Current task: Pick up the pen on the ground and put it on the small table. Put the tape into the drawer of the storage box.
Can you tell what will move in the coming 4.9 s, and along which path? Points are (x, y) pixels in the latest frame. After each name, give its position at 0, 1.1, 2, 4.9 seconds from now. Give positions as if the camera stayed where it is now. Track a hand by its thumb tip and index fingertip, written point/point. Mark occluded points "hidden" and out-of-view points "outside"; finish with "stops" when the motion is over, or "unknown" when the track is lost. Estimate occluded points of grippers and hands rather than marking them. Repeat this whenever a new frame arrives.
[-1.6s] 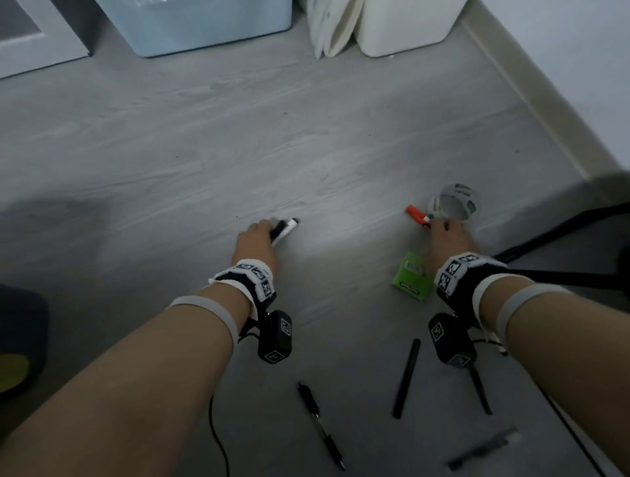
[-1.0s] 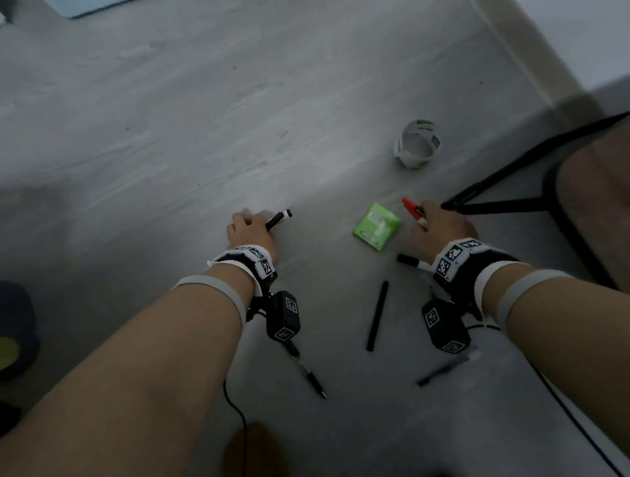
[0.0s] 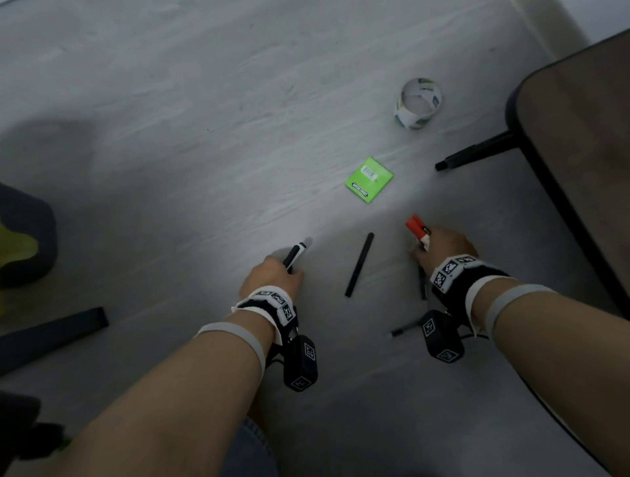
bunch of pens and markers: (421, 234) (420, 278) outside outside
roll of tape: (418, 103) (418, 103) (418, 103) (401, 76)
small green box: (369, 180) (369, 180) hidden (340, 134)
left hand: (297, 270)/(282, 275) (371, 256)/(353, 259) outside (339, 151)/(351, 114)
right hand: (414, 243)/(426, 244) (427, 296)/(422, 287) outside (386, 112)/(392, 100)

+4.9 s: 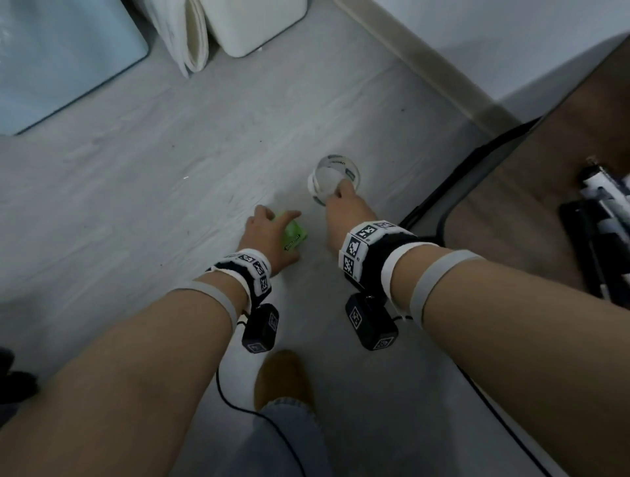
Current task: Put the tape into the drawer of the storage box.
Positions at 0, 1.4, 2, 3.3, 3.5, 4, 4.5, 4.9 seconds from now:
roll of tape: (334, 180) outside outside hidden hidden hidden hidden outside
left hand: (299, 256)/(298, 216) outside outside unknown
right hand: (331, 221)/(333, 204) outside outside unknown

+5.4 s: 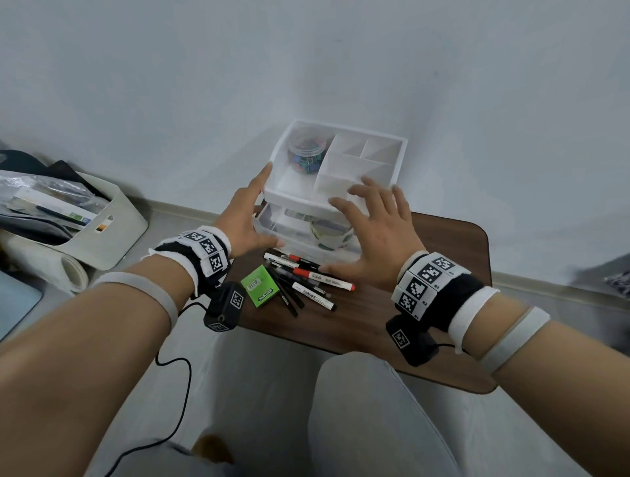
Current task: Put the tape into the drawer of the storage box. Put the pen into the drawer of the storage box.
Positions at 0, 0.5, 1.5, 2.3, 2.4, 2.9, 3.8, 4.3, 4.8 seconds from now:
bunch of pens and markers: (305, 280) (305, 280) (303, 275) (289, 272) (287, 272) (286, 267) (283, 259) (326, 259) (323, 250)
small green box: (259, 285) (259, 285) (259, 285) (264, 279) (265, 277) (265, 273) (255, 271) (258, 273) (261, 274)
clear top drawer: (310, 234) (334, 215) stops
left hand: (287, 245)/(270, 167) (302, 214)/(280, 197) (272, 271)/(282, 253) (273, 290)/(272, 270) (273, 300)/(272, 277) (277, 289)/(278, 277) (281, 281)/(261, 245) (314, 237)/(321, 247) (313, 249)/(312, 257)
right hand: (325, 264)/(335, 207) (375, 233)/(362, 206) (339, 284)/(334, 265) (296, 297)/(306, 257) (296, 293)/(307, 258) (296, 281)/(309, 265) (301, 277)/(309, 266) (345, 283)/(348, 261) (346, 272)/(353, 254)

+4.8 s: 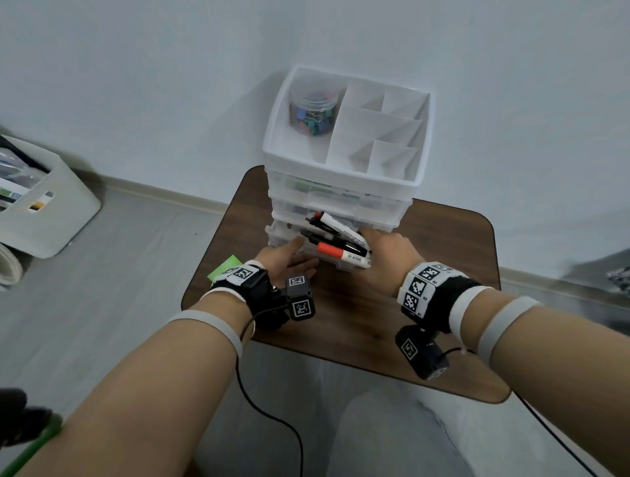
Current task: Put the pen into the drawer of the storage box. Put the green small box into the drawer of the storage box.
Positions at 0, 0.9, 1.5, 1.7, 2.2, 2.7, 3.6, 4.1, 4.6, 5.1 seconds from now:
bunch of pens and markers: (339, 241) (302, 257) (340, 248) (340, 248) (340, 248) (340, 248) hidden hidden hidden hidden
small green box: (225, 269) (225, 269) (225, 269) (225, 269) (225, 269) (225, 269) (225, 269) (248, 269) (264, 224) (318, 207)
clear bottom drawer: (315, 246) (315, 267) (322, 269) (325, 263) (329, 257) (332, 251) (333, 233) stops
left hand: (307, 237)/(305, 246) (277, 269)/(256, 257) (296, 289)/(268, 258) (300, 277)/(265, 249) (307, 270)/(273, 215) (312, 265)/(284, 207) (287, 244)/(266, 214) (249, 298)/(227, 263) (251, 235)/(254, 231) (301, 212)/(294, 195)
right hand: (348, 266)/(357, 244) (322, 274)/(324, 261) (352, 257)/(366, 260) (367, 256)/(386, 260) (364, 246)/(386, 217) (360, 290)/(389, 221) (370, 244)/(383, 248) (330, 213)/(323, 215) (327, 238)/(314, 242) (332, 239)/(311, 273)

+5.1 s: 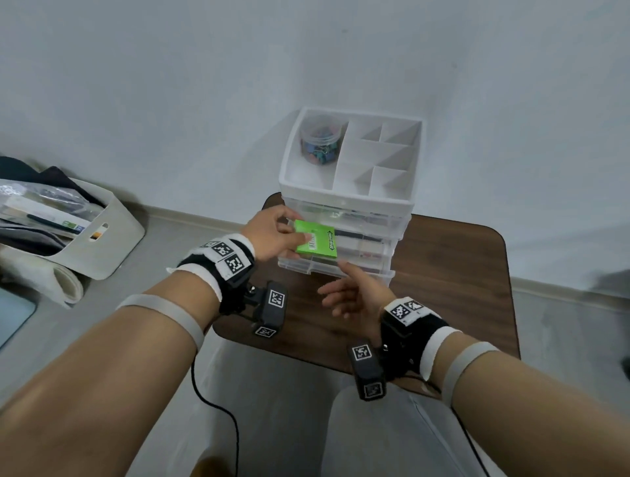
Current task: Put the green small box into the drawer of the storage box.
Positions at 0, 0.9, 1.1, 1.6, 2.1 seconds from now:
small green box: (315, 240) (335, 252) (341, 256) (345, 250) hidden
left hand: (309, 239)/(303, 223) (329, 256)/(331, 246) (330, 256)/(331, 249) (306, 273)/(292, 206) (311, 232)/(292, 203)
right hand: (337, 262)/(320, 292) (342, 285)/(341, 286) (341, 286)/(351, 284) (365, 283)/(415, 226) (378, 243)/(397, 225)

